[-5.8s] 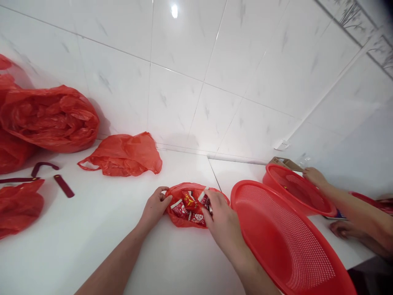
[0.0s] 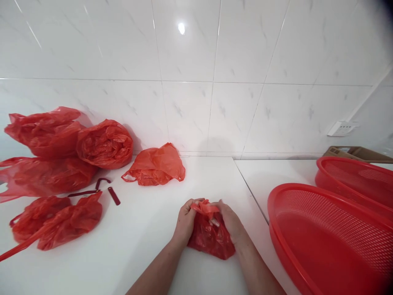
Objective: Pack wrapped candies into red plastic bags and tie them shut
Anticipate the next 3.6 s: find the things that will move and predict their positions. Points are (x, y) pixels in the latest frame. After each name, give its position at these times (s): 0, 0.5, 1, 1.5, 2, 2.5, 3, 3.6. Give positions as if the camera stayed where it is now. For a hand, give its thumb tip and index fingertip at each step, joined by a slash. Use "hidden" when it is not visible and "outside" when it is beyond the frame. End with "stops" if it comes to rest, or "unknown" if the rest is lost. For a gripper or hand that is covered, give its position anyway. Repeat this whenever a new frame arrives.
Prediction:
red plastic bag: (210, 232) (214, 228) (216, 223) (215, 210) (208, 216) (141, 215) (100, 207) (99, 211)
left hand: (200, 205)/(201, 210) (205, 214)/(202, 218) (201, 209)/(198, 218) (186, 198)/(185, 197) (196, 213)/(200, 212) (123, 223)/(129, 220) (101, 211)/(99, 200) (167, 180)/(159, 170)
right hand: (218, 201)/(208, 211) (216, 208)/(210, 205) (228, 197)/(225, 194) (241, 197)/(239, 192) (213, 200)/(209, 199) stops

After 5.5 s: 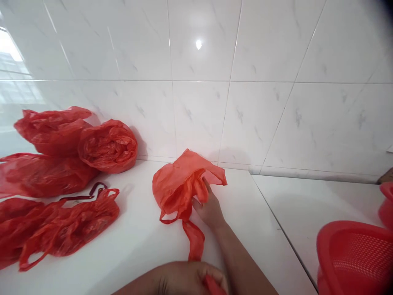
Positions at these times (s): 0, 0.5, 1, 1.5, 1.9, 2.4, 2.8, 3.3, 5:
red plastic bag: hidden (192, 258) (196, 284) (230, 277) (230, 262) (236, 257) (237, 279) outside (231, 244)
flat stack of red plastic bags: (184, 182) (134, 235) stops
right hand: (195, 197)/(197, 181) (214, 220)/(210, 222) (234, 268)/(222, 248) (251, 271)/(247, 245) (257, 250)/(258, 242) (280, 243)/(277, 239) (276, 256)/(284, 273) (272, 248)/(274, 277) (244, 258)/(249, 232)

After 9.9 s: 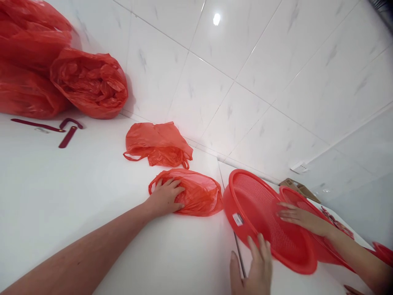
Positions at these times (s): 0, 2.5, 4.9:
red plastic bag: (189, 193) (195, 199) (194, 200)
red plastic colander basket: (270, 220) (286, 271) (286, 271)
handful of wrapped candies: hidden (261, 233) (193, 202)
red and white wrapped candy: hidden (258, 211) (255, 199)
left hand: (182, 206)/(186, 191) (168, 180)/(166, 172) (170, 183)/(170, 177)
right hand: (239, 245)/(248, 228) (262, 221)/(257, 217) (251, 201)/(247, 198)

